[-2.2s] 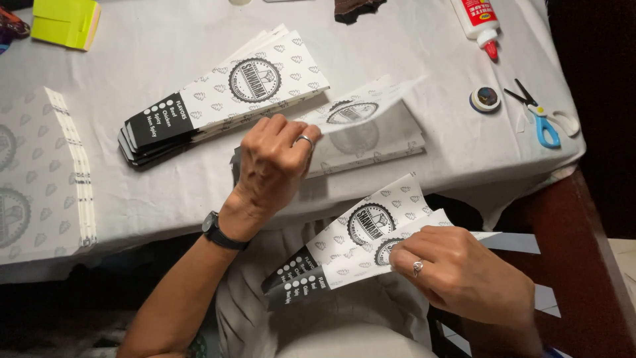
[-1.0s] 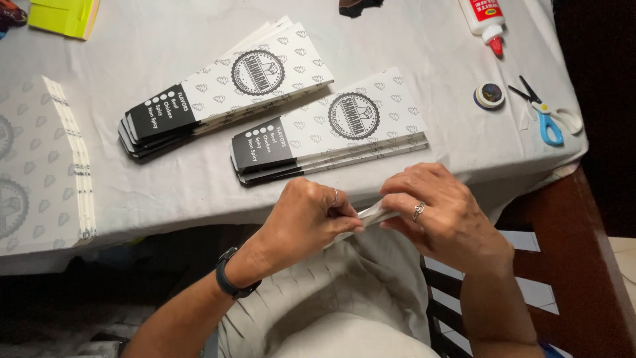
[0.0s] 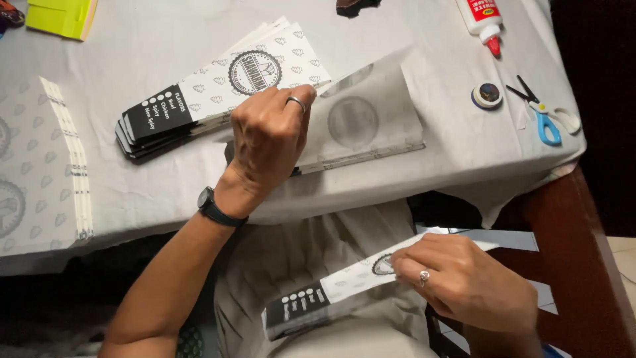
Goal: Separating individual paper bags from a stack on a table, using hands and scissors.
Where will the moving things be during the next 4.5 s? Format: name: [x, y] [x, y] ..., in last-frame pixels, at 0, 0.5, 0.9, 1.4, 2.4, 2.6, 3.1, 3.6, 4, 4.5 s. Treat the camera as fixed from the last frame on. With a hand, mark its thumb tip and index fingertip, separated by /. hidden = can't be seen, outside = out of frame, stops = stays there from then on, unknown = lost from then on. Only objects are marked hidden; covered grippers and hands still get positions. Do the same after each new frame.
bunch of printed shawarma paper bags: [363, 278] [357, 253] [366, 216] [366, 220] [357, 256] [360, 230] [367, 214] [363, 231] [369, 255] [359, 90]
printed shawarma paper bag: [336, 124] [325, 124] [321, 122] [321, 122] hidden hidden hidden hidden hidden hidden
printed shawarma paper bag: hidden hidden hidden hidden hidden hidden hidden [347, 167] [324, 102] [313, 143]
left hand: [300, 88]/[299, 110] [347, 155]/[318, 156] [356, 218]/[351, 217] [364, 220]/[353, 214] [349, 143]/[316, 142] [366, 191]/[344, 183] [354, 215]/[350, 211] [333, 147]/[329, 152] [310, 72]/[296, 89] [258, 98]/[259, 99]
right hand: [407, 266]/[404, 273] [387, 248]/[402, 255] [377, 214]/[381, 215] [379, 221]/[391, 219] [385, 246]/[398, 249] [382, 228]/[394, 230] [381, 214]/[377, 207] [394, 249]/[405, 243] [437, 297]/[432, 289] [418, 85]/[408, 89]

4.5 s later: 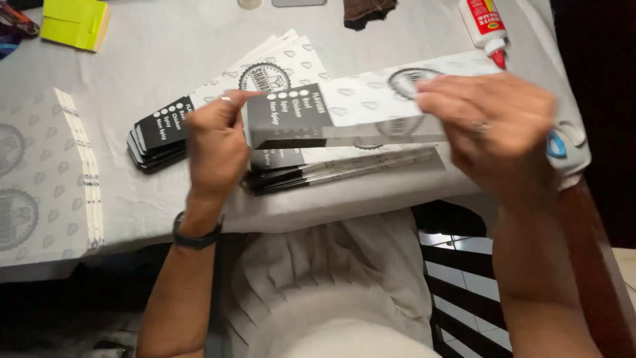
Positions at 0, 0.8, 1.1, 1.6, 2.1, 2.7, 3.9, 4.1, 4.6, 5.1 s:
bunch of printed shawarma paper bags: [373, 107] [343, 150] [346, 152] stops
printed shawarma paper bag: [237, 87] [237, 87] [237, 87] [237, 87] [237, 87] [237, 87] [237, 87] [237, 87] [239, 98] [253, 92]
left hand: [270, 111]/[271, 111] [318, 192]/[296, 128] [313, 189]/[306, 122] [310, 187]/[310, 146] [332, 202]/[325, 154] [325, 196]/[320, 150] [340, 181]/[324, 140] [293, 197]/[268, 154] [243, 134]/[219, 90] [232, 74]/[227, 75]
right hand: [431, 102]/[420, 106] [387, 183]/[354, 101] [392, 182]/[361, 108] [328, 231]/[324, 202] [422, 193]/[437, 178] [354, 201]/[361, 148] [389, 142]/[395, 105] [389, 142]/[398, 103] [411, 136]/[415, 95] [437, 112]/[429, 81]

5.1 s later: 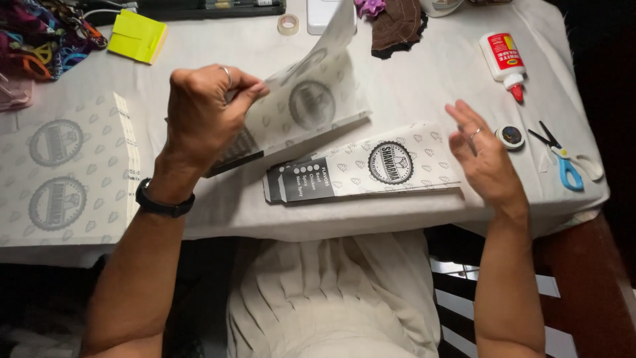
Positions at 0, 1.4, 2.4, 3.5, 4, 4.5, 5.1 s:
bunch of printed shawarma paper bags: hidden [262, 113] [267, 112] [381, 198] [399, 331] [404, 236] [395, 231]
printed shawarma paper bag: [283, 104] [455, 128] [366, 169] hidden hidden hidden hidden
printed shawarma paper bag: hidden hidden hidden [378, 139] [372, 156] [371, 165] [371, 165]
left hand: [267, 87]/[263, 88] [365, 153]/[350, 163] [270, 132]/[265, 120] [360, 119]/[352, 117] [371, 125]/[364, 131] [391, 240]/[376, 238] [390, 234]/[384, 230]
right hand: [450, 133]/[445, 106] [578, 112]/[572, 114] [365, 192]/[352, 154] [421, 197]/[425, 211] [472, 344]/[474, 338] [425, 230]/[427, 226] [410, 228]/[412, 212]

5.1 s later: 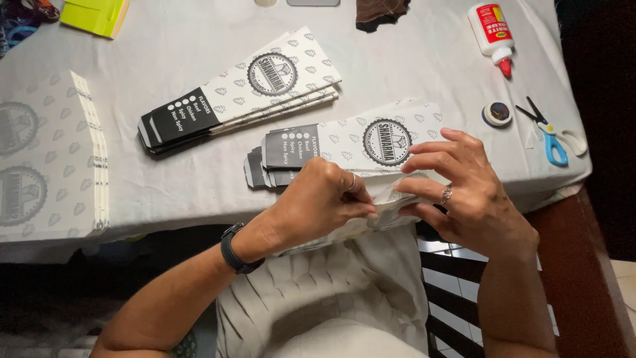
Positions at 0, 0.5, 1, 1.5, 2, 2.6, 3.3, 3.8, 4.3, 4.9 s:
bunch of printed shawarma paper bags: [383, 211] [363, 251] [366, 269] [377, 217] [374, 217] [365, 257] [369, 250] [377, 226] [377, 224] [371, 274]
printed shawarma paper bag: hidden hidden hidden hidden hidden [349, 166] [357, 139] [353, 140] [353, 140] hidden
left hand: [378, 213]/[371, 210] [349, 85]/[338, 87] [372, 148]/[341, 148] [362, 216]/[357, 217] [367, 221]/[356, 217] [347, 126]/[337, 135] [379, 188]/[338, 172] [366, 229]/[358, 223] [367, 233]/[362, 227] [355, 92]/[342, 94]
right hand: [398, 207]/[399, 190] [436, 317]/[428, 308] [424, 259]/[423, 275] [397, 214]/[399, 202] [391, 213]/[390, 203] [429, 289]/[417, 277] [417, 233]/[417, 247] [398, 219]/[390, 209] [390, 219]/[387, 210] [430, 325]/[424, 317]

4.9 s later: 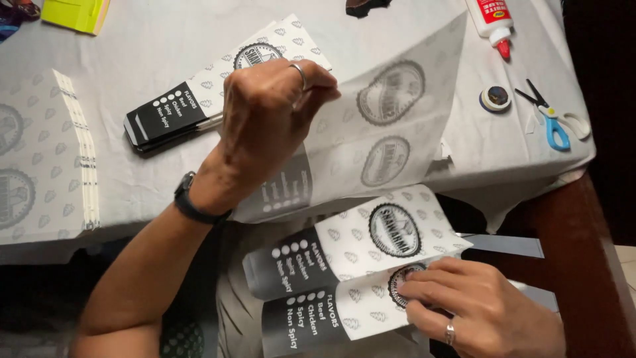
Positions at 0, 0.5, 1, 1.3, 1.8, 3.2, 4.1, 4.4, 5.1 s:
bunch of printed shawarma paper bags: [363, 273] [371, 288] [371, 230] [372, 223] [373, 222] [378, 222] [378, 224] [352, 270] [360, 260]
printed shawarma paper bag: [353, 134] [348, 123] [343, 123] [343, 123] [343, 123] hidden hidden hidden hidden
printed shawarma paper bag: hidden hidden hidden hidden hidden hidden hidden [344, 164] [352, 134]
left hand: [342, 85]/[327, 88] [341, 108]/[326, 119] [374, 243]/[349, 229] [360, 222]/[354, 220] [365, 229]/[358, 221] [373, 230]/[354, 226] [374, 219]/[357, 216] [335, 107]/[324, 115] [362, 163]/[319, 158]
right hand: [423, 325]/[419, 315] [417, 280]/[416, 292] [392, 227]/[387, 228] [388, 218]/[378, 212] [386, 216]/[379, 206] [393, 226]/[401, 228] [389, 226]/[399, 222] [406, 300]/[401, 291] [401, 247]/[403, 261]

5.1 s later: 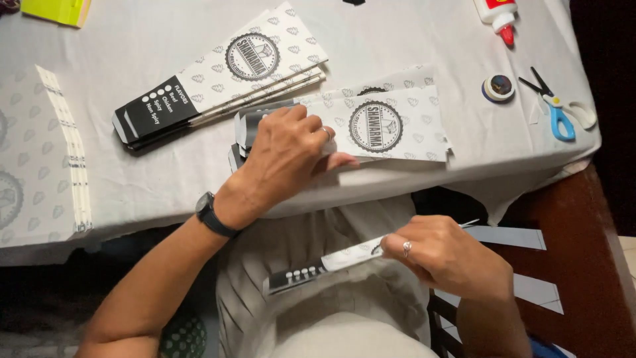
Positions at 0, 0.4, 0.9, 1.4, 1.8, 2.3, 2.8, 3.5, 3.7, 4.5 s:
bunch of printed shawarma paper bags: [356, 257] [369, 218] [371, 217] [361, 257] [360, 281] [383, 218] [372, 211] [374, 258] [386, 282] [346, 139]
printed shawarma paper bag: hidden hidden hidden [345, 185] [344, 98] [341, 119] [341, 119] hidden hidden hidden
printed shawarma paper bag: hidden hidden hidden hidden hidden hidden hidden [368, 123] [345, 95] hidden
left hand: [357, 157]/[312, 153] [352, 226]/[345, 225] [359, 222]/[353, 218] [353, 178]/[323, 166] [332, 69]/[331, 63] [372, 219]/[351, 205] [358, 215]/[350, 210] [337, 66]/[326, 72] [326, 60]/[312, 66] [241, 110]/[225, 85]
right hand: [397, 242]/[400, 257] [382, 215]/[385, 221] [386, 216]/[375, 207] [399, 287]/[403, 279] [405, 268]/[397, 282] [385, 219]/[390, 221] [386, 212]/[381, 206] [427, 323]/[427, 315] [448, 333]/[448, 322] [377, 175]/[367, 146]

